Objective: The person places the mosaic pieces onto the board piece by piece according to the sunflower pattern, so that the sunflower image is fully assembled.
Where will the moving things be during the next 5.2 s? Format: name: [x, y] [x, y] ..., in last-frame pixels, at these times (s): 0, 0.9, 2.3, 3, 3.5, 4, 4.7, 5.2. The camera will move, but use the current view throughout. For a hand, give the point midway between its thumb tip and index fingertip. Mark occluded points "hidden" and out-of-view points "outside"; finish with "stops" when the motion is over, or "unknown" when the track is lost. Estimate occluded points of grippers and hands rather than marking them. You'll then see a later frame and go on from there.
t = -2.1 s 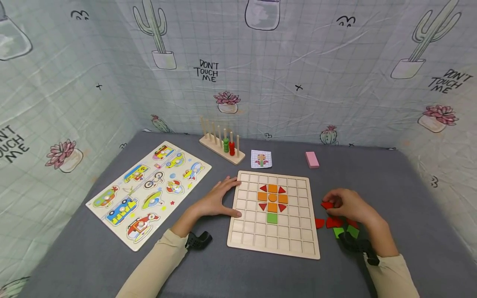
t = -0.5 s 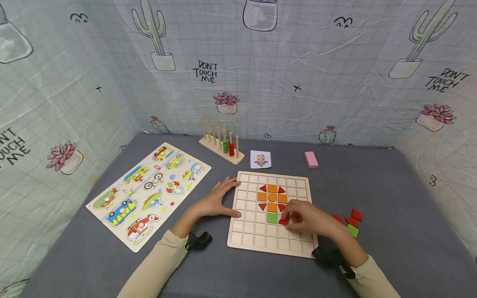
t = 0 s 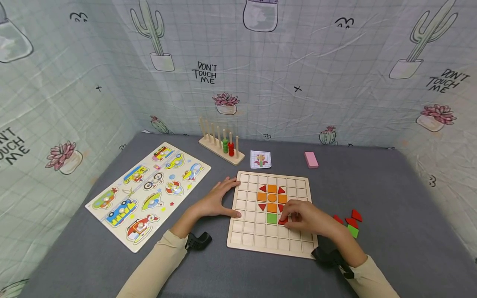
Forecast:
red quarter-circle tile: [319, 224] [319, 224] [322, 211] [320, 208] [305, 213] [298, 219] [294, 221] [293, 221]
right hand: [282, 226] [304, 216] [316, 212] [315, 213] [301, 220] [295, 223] [295, 222] [312, 213]

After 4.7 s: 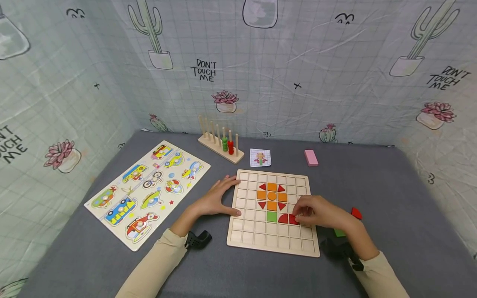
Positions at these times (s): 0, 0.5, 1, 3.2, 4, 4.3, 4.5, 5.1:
red quarter-circle tile: [330, 223] [330, 223] [330, 221] [286, 215] [268, 215] [264, 215] [260, 214] [259, 215]
right hand: [294, 221] [312, 211] [323, 221] [283, 219] [265, 220] [263, 222] [261, 221] [260, 218]

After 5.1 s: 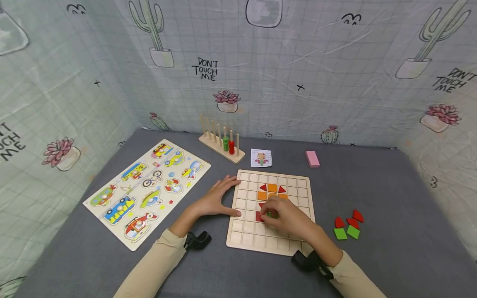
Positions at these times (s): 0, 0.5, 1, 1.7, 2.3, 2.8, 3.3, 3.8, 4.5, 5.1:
red quarter-circle tile: [339, 223] [339, 223] [339, 223] [339, 223] [332, 217] [328, 218] [327, 216] [317, 217] [291, 219] [268, 219]
right hand: [260, 219] [282, 215] [311, 214] [337, 225] [330, 220] [328, 220] [327, 219] [319, 220] [292, 221] [270, 222]

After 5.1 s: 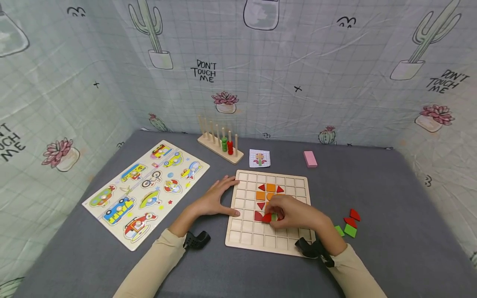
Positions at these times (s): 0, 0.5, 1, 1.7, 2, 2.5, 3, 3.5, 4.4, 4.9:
red quarter-circle tile: [267, 219] [254, 216] [248, 216] stops
green square tile: [339, 231] [339, 231] [339, 231] [339, 231] [339, 231] [339, 231] [339, 231] [338, 232] [324, 220] [320, 214]
right hand: [268, 222] [253, 219] [249, 218] [256, 222] [271, 223] [296, 219] [321, 223] [331, 232] [322, 223] [317, 217]

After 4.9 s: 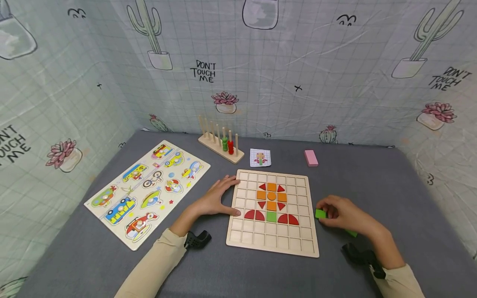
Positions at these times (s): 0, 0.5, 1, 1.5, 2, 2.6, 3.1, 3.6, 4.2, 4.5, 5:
green square tile: [320, 214] [305, 211] [286, 219] [275, 228] [271, 227] stops
right hand: [317, 216] [303, 215] [282, 222] [272, 233] [270, 232] [276, 230] [302, 219] [322, 215] [346, 212] stops

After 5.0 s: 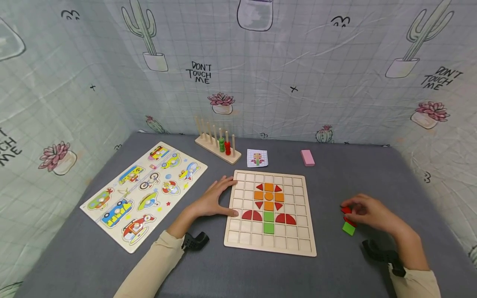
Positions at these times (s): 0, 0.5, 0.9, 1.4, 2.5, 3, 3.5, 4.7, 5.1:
red quarter-circle tile: [347, 209] [336, 208] [333, 209] [328, 212] [305, 220] [286, 227] [279, 229] stops
right hand: [345, 214] [336, 212] [329, 213] [324, 214] [299, 224] [281, 232] [278, 234] [301, 225] [317, 220]

